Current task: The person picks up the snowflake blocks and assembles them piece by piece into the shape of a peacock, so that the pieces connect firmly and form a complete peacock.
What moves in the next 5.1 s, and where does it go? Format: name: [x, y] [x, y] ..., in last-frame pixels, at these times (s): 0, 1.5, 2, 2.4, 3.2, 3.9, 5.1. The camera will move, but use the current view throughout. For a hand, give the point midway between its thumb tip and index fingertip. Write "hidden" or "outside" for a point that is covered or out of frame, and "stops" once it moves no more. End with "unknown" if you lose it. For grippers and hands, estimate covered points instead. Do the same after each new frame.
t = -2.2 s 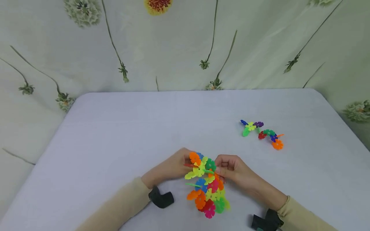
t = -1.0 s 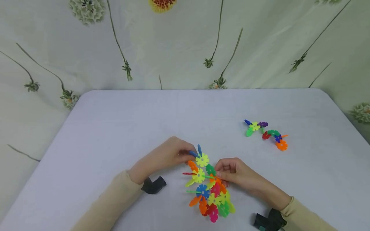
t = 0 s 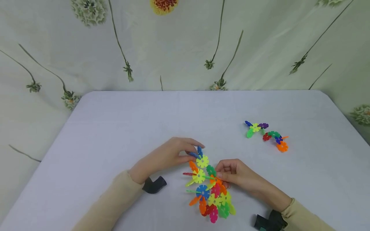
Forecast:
left hand: [190, 160] [192, 163] [192, 167] [189, 166] [191, 165] [188, 168] [198, 152]

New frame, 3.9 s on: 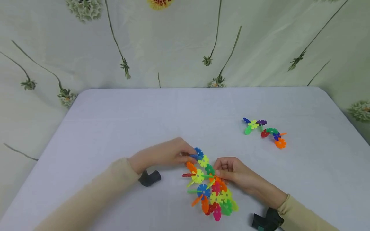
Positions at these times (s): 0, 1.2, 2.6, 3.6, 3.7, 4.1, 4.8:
large multicolored snowflake block assembly: [213, 191] [210, 184] [213, 193] [208, 187] [208, 186] [207, 183] [210, 189]
left hand: [186, 165] [196, 150] [198, 161] [198, 156] [199, 155] [197, 157] [197, 159]

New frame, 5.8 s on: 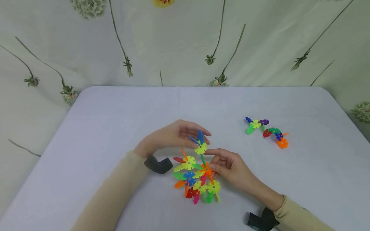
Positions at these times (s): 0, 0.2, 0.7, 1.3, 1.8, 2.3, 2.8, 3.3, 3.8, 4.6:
large multicolored snowflake block assembly: [198, 177] [201, 178] [208, 182] [205, 180] [209, 181] [213, 174] [214, 173] [221, 156] [214, 144] [177, 147]
blue and yellow snowflake block piece: [200, 143] [199, 143] [200, 144] [199, 148] [199, 147] [201, 143] [203, 143] [215, 128] [218, 121] [185, 127]
left hand: [197, 141] [194, 141] [194, 144] [192, 148] [193, 148] [194, 145] [197, 145] [197, 133] [204, 143] [166, 141]
right hand: [200, 161] [202, 162] [204, 162] [205, 162] [203, 163] [205, 155] [208, 153] [216, 140] [217, 132] [260, 118]

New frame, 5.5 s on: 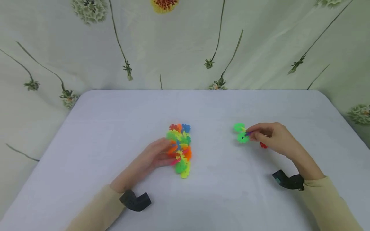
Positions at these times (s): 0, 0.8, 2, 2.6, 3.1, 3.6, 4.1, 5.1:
large multicolored snowflake block assembly: [180, 150] [193, 154] [199, 158] [200, 157] [199, 156] [201, 159] [199, 154] [203, 150]
blue and yellow snowflake block piece: [186, 130] [193, 133] [204, 135] [206, 134] [208, 136] [206, 136] [203, 134] [194, 131]
green, yellow, purple and navy snowflake block piece: [243, 133] [216, 151] [218, 153] [217, 153] [217, 153] [216, 155] [215, 152] [215, 151]
left hand: [165, 144] [181, 150] [188, 144] [188, 146] [189, 152] [191, 152] [188, 149] [189, 146]
right hand: [243, 133] [210, 145] [208, 149] [204, 152] [204, 152] [203, 153] [204, 148] [211, 146]

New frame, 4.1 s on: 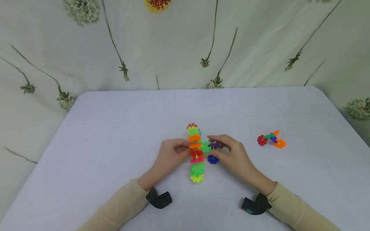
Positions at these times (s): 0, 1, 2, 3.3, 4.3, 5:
large multicolored snowflake block assembly: [196, 153] [200, 149] [196, 149] [185, 145] [199, 151] [204, 147]
blue and yellow snowflake block piece: [199, 133] [191, 131] hidden [199, 129] [221, 149] [221, 169]
green, yellow, purple and navy snowflake block piece: [212, 151] [211, 149] [209, 150] [204, 149] [208, 170] [196, 164]
red, green, navy and orange snowflake block piece: [272, 139] [272, 139] [272, 139] [270, 141] [254, 140] [254, 140]
left hand: [185, 149] [186, 145] [186, 149] [177, 143] [184, 158] [180, 142]
right hand: [201, 147] [208, 144] [271, 122] [271, 145] [215, 145] [213, 159]

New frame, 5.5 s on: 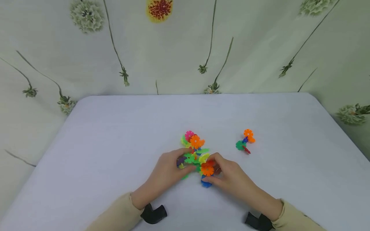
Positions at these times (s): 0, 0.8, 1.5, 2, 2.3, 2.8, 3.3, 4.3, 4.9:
large multicolored snowflake block assembly: [198, 154] [186, 149] [184, 151] [182, 151] [183, 150] [184, 153] [183, 155] [188, 158] [193, 164]
blue and yellow snowflake block piece: [206, 182] [197, 174] [193, 177] [194, 175] [197, 175] [195, 180] [192, 184] [191, 188] [192, 195]
green, yellow, purple and navy snowflake block piece: [185, 164] [176, 160] [173, 161] [174, 162] [175, 163] [175, 164] [173, 164] [175, 166] [176, 168]
red, green, navy and orange snowflake block piece: [246, 141] [246, 141] [246, 143] [240, 141] [220, 141] [201, 145] [197, 159] [203, 156] [203, 160]
left hand: [187, 160] [178, 154] [175, 155] [175, 153] [175, 153] [176, 154] [175, 157] [178, 162] [181, 166]

